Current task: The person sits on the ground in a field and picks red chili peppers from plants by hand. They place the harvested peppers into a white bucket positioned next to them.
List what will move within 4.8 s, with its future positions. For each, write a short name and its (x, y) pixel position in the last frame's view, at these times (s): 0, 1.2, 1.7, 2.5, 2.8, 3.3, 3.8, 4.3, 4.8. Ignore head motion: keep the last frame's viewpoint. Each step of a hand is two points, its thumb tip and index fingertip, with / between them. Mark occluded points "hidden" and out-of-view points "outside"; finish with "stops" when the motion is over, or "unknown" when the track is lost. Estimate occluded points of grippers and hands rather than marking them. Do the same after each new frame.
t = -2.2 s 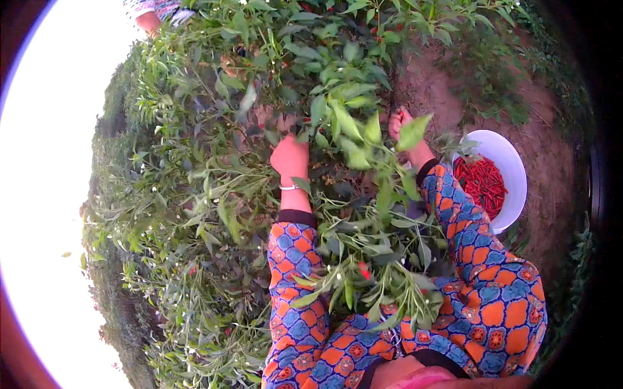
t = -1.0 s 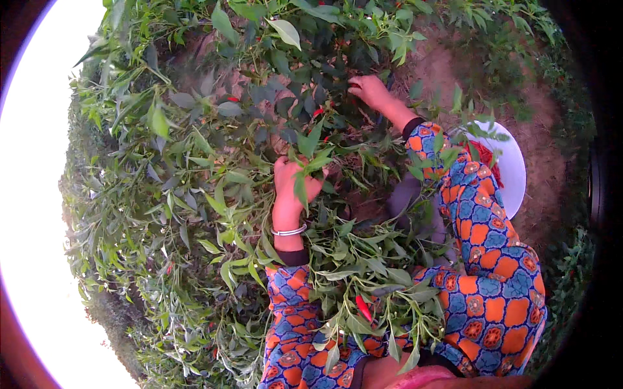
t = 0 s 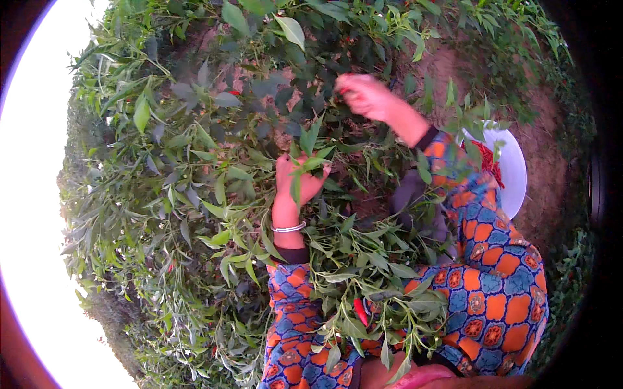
handful of red chili peppers: (344, 91) hidden (348, 104) hidden hidden hidden hidden (381, 50) (380, 59)
leafy chili plant branch: (306, 162) (303, 172) (301, 169) (298, 150) hidden hidden hidden hidden hidden
left hand: (318, 175)/(314, 171) (325, 177)/(322, 171) (322, 175)/(318, 171) (319, 164)/(310, 157) (351, 116)/(339, 106) (307, 130)/(291, 128) (326, 128)/(316, 129) stops
right hand: (335, 87)/(333, 92) (337, 107)/(341, 101) (341, 93)/(343, 97) (300, 46)/(290, 34) (280, 106)/(282, 95) (302, 149)/(293, 144) (348, 90)/(344, 79) (377, 35)/(374, 42) (373, 33)/(375, 33)

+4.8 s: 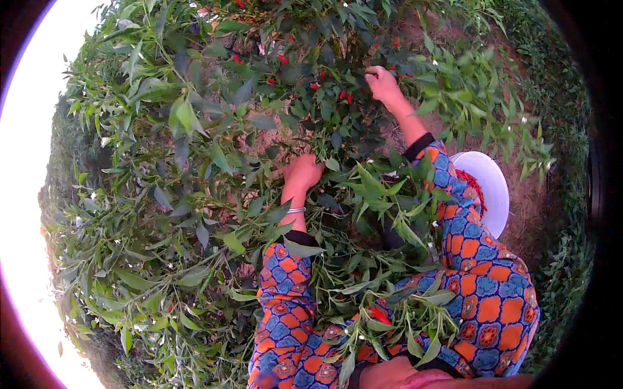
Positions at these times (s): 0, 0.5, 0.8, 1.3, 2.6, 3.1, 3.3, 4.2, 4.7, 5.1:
handful of red chili peppers: (373, 97) (372, 106) (351, 94) (361, 82) (306, 90) (314, 101) (307, 99) (298, 86) (292, 77) (284, 64)
left hand: (322, 166)/(312, 165) (320, 166)/(312, 163) (323, 164)/(314, 162) (321, 168)/(312, 166) (325, 169)/(317, 166) (317, 154)/(311, 128) (303, 157)/(288, 127) (318, 163)/(310, 144) (316, 165)/(304, 147) (317, 164)/(312, 145)
right hand: (366, 72)/(368, 71) (380, 90)/(376, 96) (354, 98)/(348, 88) (356, 69)/(353, 76) (306, 93)/(305, 89) (310, 112)/(306, 108) (305, 114)/(302, 109) (293, 53)/(293, 57) (289, 63)/(285, 69) (262, 71)/(270, 68)

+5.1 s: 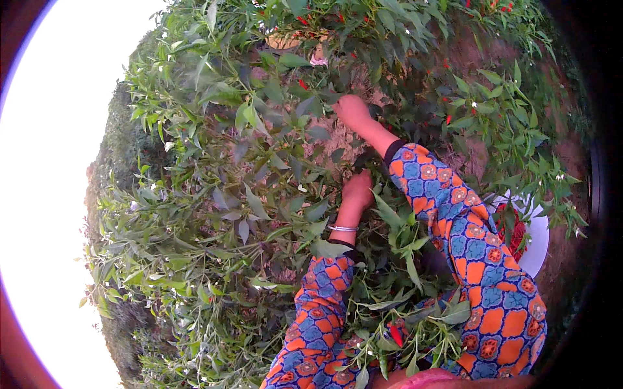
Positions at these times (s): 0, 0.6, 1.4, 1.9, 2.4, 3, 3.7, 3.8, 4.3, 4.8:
handful of red chili peppers: (349, 99) (339, 83) (476, 206) hidden hidden hidden hidden hidden hidden hidden
handful of red chili peppers: hidden hidden hidden hidden (399, 99) (405, 114) (411, 116) (409, 115) (401, 108) (417, 116)
left hand: (368, 192)/(366, 175) (370, 191)/(366, 176) (371, 187)/(367, 172) (371, 183)/(371, 172) (376, 184)/(382, 163) (378, 189)/(388, 178) (379, 190)/(389, 178) (379, 190)/(389, 178) (381, 188)/(391, 180) (365, 186)/(368, 176)
right hand: (329, 102)/(335, 100) (330, 77)/(332, 83) (470, 194)/(467, 193) (397, 138)/(398, 133) (400, 95)/(401, 102) (408, 103)/(402, 107) (402, 100)/(399, 105) (395, 114)/(395, 116) (402, 101)/(401, 106) (420, 131)/(419, 125)

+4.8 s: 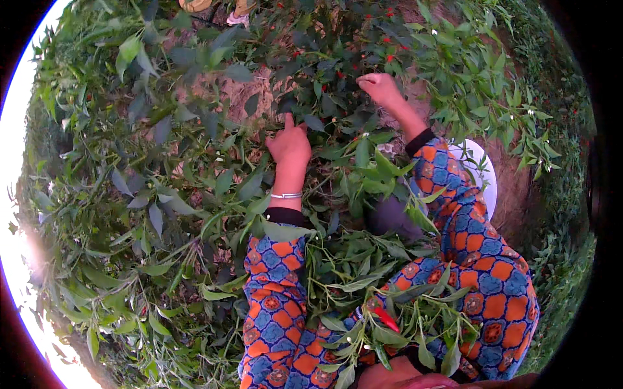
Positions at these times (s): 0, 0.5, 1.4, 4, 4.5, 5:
handful of red chili peppers: (350, 64) (366, 73) (364, 101) hidden hidden hidden
left hand: (293, 143)/(295, 132) (291, 142)/(294, 132) (295, 145)/(297, 136) (466, 233)/(465, 222) (471, 316)/(486, 312) (457, 282)/(464, 274)
right hand: (353, 79)/(351, 74) (364, 60)/(354, 61) (355, 87)/(347, 91) unknown

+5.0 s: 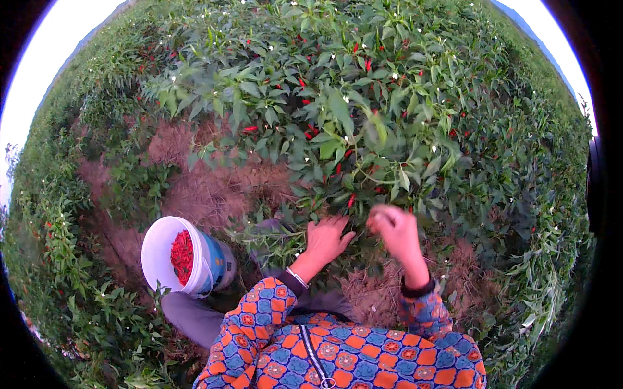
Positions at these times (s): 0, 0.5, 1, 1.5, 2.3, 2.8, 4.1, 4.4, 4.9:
handful of red chili peppers: hidden (402, 150) hidden hidden hidden hidden (371, 155) (356, 188) (354, 176)
leafy chili plant branch: (362, 156) (362, 156) (362, 156) (362, 156) (286, 201) (286, 208) (280, 212) stops
left hand: (350, 235)/(344, 218) (349, 235)/(351, 221) (351, 224)/(341, 201) (339, 212)/(320, 189) (291, 192)/(301, 197) (293, 196)/(306, 200) (286, 202)/(298, 206) stops
right hand: (375, 220)/(372, 211) (395, 158)/(390, 160) (386, 210)/(381, 221) (399, 168)/(402, 160) (323, 190)/(323, 189) (338, 158)/(338, 155) (382, 144)/(377, 151) (354, 171)/(353, 181) (330, 174)/(328, 163)

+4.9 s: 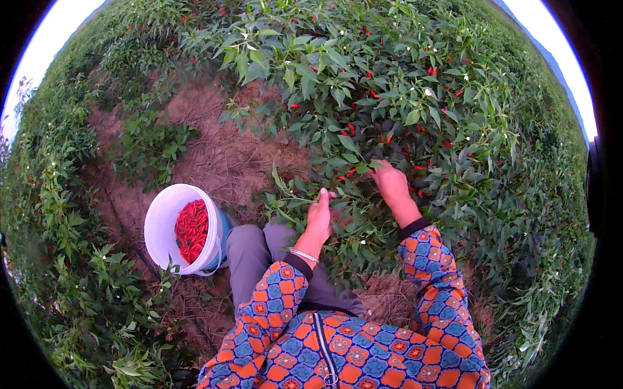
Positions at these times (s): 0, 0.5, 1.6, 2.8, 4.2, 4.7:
handful of red chili peppers: (398, 181) (398, 170) hidden hidden (375, 153) hidden
left hand: (323, 189)/(335, 195) (322, 188)/(335, 196) (323, 189)/(335, 200) (323, 194)/(326, 201) (329, 198)/(324, 208) (333, 189)/(323, 182)
right hand: (373, 174)/(374, 162) (406, 154)/(398, 160) (347, 174)/(347, 171) (307, 126)/(308, 118) (381, 138)/(380, 143) (352, 152)/(351, 146)

